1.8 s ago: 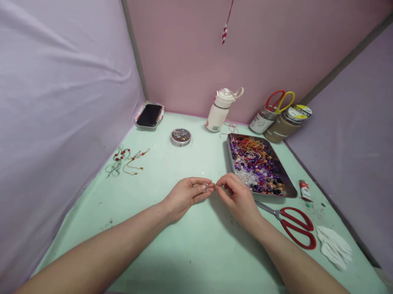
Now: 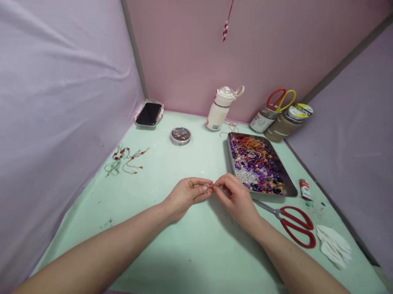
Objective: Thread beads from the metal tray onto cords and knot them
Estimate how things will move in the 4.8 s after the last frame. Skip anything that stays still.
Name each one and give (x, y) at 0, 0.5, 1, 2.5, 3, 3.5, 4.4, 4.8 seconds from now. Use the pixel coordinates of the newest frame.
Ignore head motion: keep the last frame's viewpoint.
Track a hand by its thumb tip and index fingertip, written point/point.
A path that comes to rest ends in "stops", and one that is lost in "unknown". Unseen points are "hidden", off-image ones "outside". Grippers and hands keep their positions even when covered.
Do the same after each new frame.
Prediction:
clear bead cluster on transparent cord: (208, 188) (211, 187) (212, 198) (209, 223) (207, 188) (206, 178) (206, 179) (211, 189)
left hand: (210, 187)/(212, 184) (213, 190)/(215, 186) (217, 193)/(219, 195) (221, 218)/(222, 223) (198, 171)/(213, 184) (203, 179)/(207, 173) (202, 176)/(206, 174) (208, 185)/(214, 183)
right hand: (216, 186)/(216, 191) (213, 189)/(214, 185) (220, 184)/(217, 186) (216, 205)/(217, 210) (224, 182)/(223, 186) (223, 181)/(224, 185) (219, 189)/(217, 192) (229, 179)/(224, 176)

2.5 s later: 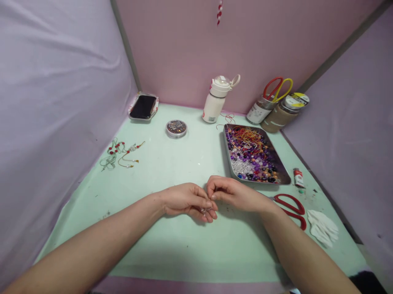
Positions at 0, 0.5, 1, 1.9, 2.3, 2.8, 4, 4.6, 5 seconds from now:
clear bead cluster on transparent cord: (204, 211) (203, 179) (201, 169) (201, 170) (206, 179) (209, 182) (207, 181) (208, 187) (209, 184)
left hand: (216, 205)/(217, 211) (194, 162)/(208, 175) (198, 170)/(202, 164) (197, 167)/(202, 165) (204, 175)/(209, 174) (207, 180)/(212, 179) (206, 180)/(208, 175) (210, 185)/(211, 181) (210, 184)/(211, 181)
right hand: (211, 194)/(212, 199) (218, 173)/(218, 176) (218, 171)/(219, 175) (213, 179)/(212, 182) (224, 169)/(219, 166) (218, 178)/(214, 181) (224, 180)/(217, 182) (215, 185)/(206, 184) (219, 180)/(211, 179)

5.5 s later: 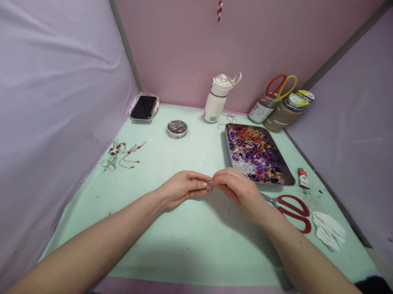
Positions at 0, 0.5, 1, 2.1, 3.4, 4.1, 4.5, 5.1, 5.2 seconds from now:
clear bead cluster on transparent cord: (209, 185) (208, 182) (208, 181) (207, 180) (208, 175) (210, 181) (201, 171) (195, 178) (196, 175)
left hand: (209, 185)/(211, 180) (207, 182)/(209, 178) (206, 181)/(208, 177) (206, 181)/(208, 176) (209, 180)/(209, 173) (211, 179)/(215, 179) (200, 165)/(204, 170) (195, 162)/(198, 168) (190, 159)/(192, 166)
right hand: (219, 184)/(212, 188) (223, 183)/(218, 186) (225, 182)/(220, 185) (223, 180)/(219, 184) (214, 181)/(210, 181) (212, 183)/(208, 182) (212, 180)/(212, 178) (207, 186)/(212, 195) (208, 186)/(213, 194)

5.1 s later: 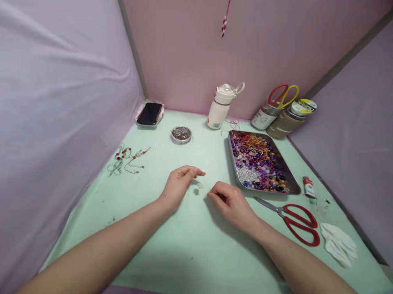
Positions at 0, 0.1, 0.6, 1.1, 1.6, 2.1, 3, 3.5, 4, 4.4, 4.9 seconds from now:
clear bead cluster on transparent cord: (199, 185) (201, 182) (205, 183) (211, 189) (210, 190) (210, 190) (211, 186) (210, 187) (208, 183) (212, 186) (215, 183)
left hand: (199, 168)/(202, 174) (195, 165)/(196, 173) (202, 170)/(198, 182) (208, 182)/(208, 185) (205, 191)/(202, 200) (205, 193)/(201, 200) (208, 185)/(204, 185) (206, 189)/(203, 196) (202, 188)/(199, 193) (207, 188)/(202, 194) (204, 179)/(199, 185)
right hand: (212, 193)/(216, 203) (213, 193)/(218, 202) (222, 180)/(224, 188) (219, 181)/(222, 189) (214, 192)/(212, 190) (215, 194)/(218, 202) (218, 189)/(221, 198) (218, 190)/(220, 200) (223, 184)/(227, 196) (225, 180)/(227, 189) (224, 177)/(229, 185)

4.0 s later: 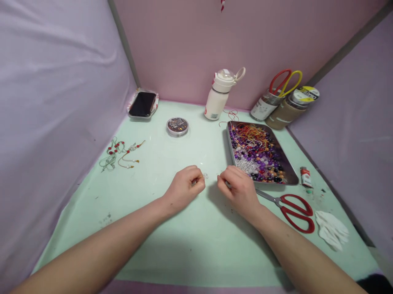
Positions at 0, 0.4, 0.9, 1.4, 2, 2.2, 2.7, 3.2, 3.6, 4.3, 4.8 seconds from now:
clear bead cluster on transparent cord: (206, 176) (210, 179) (213, 177) (212, 182) (206, 173) stops
left hand: (200, 181)/(197, 187) (205, 181)/(200, 188) (202, 173)/(197, 179) (214, 188)/(215, 183) (207, 176)/(206, 175) stops
right hand: (221, 177)/(226, 189) (223, 173)/(225, 182) (223, 170)/(228, 178) (220, 174)/(224, 183) (221, 171)/(223, 168) (219, 170)/(223, 166) (218, 171)/(218, 172) (217, 177)/(218, 182) stops

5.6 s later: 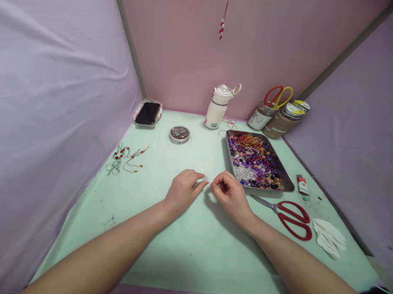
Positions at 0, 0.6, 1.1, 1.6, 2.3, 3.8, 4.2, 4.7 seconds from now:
clear bead cluster on transparent cord: (206, 179) (206, 179) (206, 180) (207, 181) (209, 183) (210, 184) (212, 186) (212, 180)
right hand: (215, 184)/(216, 189) (215, 184)/(216, 189) (215, 184)/(216, 188) (214, 181)/(213, 186) (210, 184)/(211, 178) (221, 173)/(217, 174) (212, 179)/(213, 184) (215, 178)/(215, 179)

